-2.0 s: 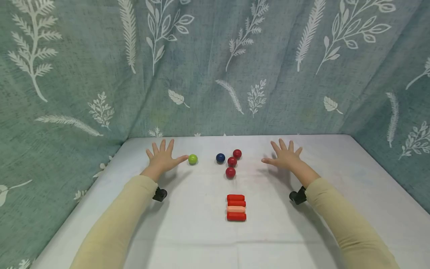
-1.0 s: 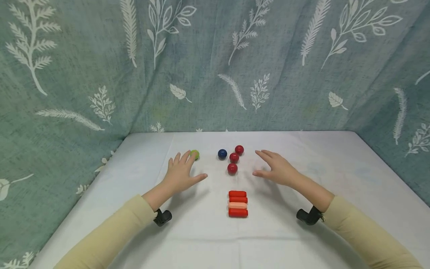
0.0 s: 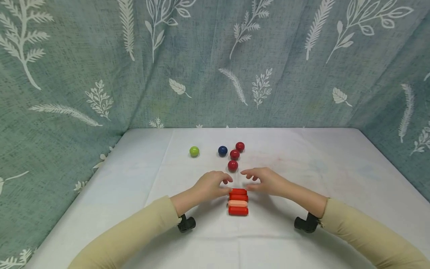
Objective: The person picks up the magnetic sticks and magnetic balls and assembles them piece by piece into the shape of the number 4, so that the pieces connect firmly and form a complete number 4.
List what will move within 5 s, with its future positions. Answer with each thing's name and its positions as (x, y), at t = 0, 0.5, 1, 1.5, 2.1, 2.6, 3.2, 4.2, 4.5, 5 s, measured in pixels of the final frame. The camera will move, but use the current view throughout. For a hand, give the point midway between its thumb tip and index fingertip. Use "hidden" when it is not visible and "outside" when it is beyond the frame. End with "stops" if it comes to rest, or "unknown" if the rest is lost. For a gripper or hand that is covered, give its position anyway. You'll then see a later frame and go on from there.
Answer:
green magnetic ball: (194, 152) (194, 152) (194, 152) (194, 152) (194, 152) (194, 152) (195, 152) (212, 170) (217, 179) (217, 179)
red magnetic stick: (238, 191) (238, 191) (238, 189) (238, 186) (237, 185) (236, 185) (236, 186) (237, 185) stops
left hand: (223, 186) (225, 189) (225, 189) (226, 186) (221, 179) (185, 145) (190, 150) (208, 169) (212, 177) (212, 178)

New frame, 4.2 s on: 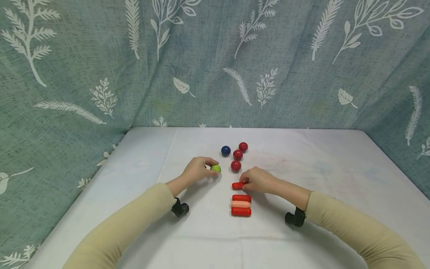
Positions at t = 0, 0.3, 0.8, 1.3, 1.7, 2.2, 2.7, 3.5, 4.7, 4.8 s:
green magnetic ball: (216, 170) (220, 179) stops
red magnetic ball: (236, 166) (236, 166) (236, 166) (236, 166) (236, 166) (236, 166) (236, 166) (250, 171) (250, 177) (250, 177)
left hand: (211, 169) (215, 177) stops
right hand: (234, 187) (234, 187) (233, 183) (230, 180) (229, 179) (230, 165) (225, 165) (241, 170) (241, 177) (241, 177)

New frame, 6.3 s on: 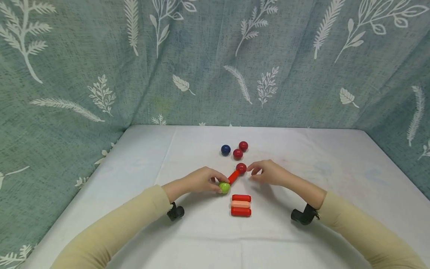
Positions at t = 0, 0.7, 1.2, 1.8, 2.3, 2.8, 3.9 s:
red magnetic ball: (241, 169) (230, 164) stops
red magnetic stick: (241, 197) (241, 197) (241, 197) (241, 192) (241, 187) stops
right hand: (241, 176) (236, 196) (236, 196) (235, 192) (236, 188) (235, 188) (231, 153)

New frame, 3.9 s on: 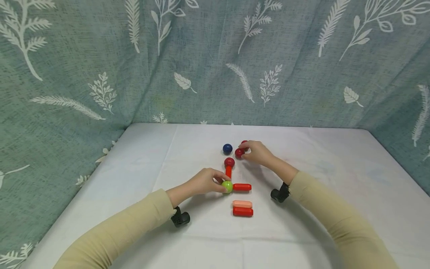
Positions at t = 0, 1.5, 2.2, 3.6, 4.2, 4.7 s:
red magnetic ball: (240, 153) (253, 170) (257, 187) stops
right hand: (233, 153) (244, 170) (248, 187) (247, 186) (240, 197) (238, 205)

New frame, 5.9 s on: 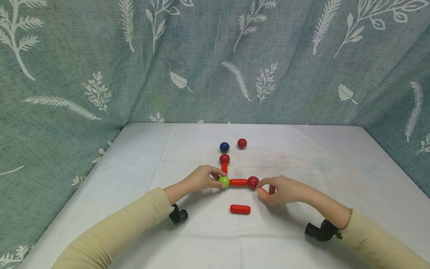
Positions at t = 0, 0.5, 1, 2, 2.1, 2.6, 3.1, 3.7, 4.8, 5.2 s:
peach magnetic stick: (264, 195) (257, 168) (252, 166) stops
left hand: (218, 182) (218, 182) (218, 182) (218, 182) (218, 182) (218, 182) (227, 181) stops
right hand: (252, 193) (247, 165) (244, 163) (243, 166) (243, 166) (242, 166) (242, 167) (246, 159) (233, 143) (237, 148)

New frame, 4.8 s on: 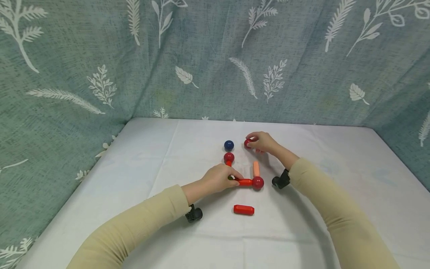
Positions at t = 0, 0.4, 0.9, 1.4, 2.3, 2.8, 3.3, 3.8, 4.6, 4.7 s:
red magnetic ball: (249, 143) (252, 150) (255, 157) stops
red magnetic stick: (244, 210) (244, 210) (244, 210) (244, 210) (244, 210) (244, 210) (244, 210) (242, 210) (257, 205) (259, 204)
left hand: (233, 182) (233, 182) (233, 183) (233, 183) (221, 179) stops
right hand: (239, 142) (242, 147) (247, 156) (245, 157) (254, 158) (252, 181) (239, 204) (231, 210) (244, 203) (248, 201)

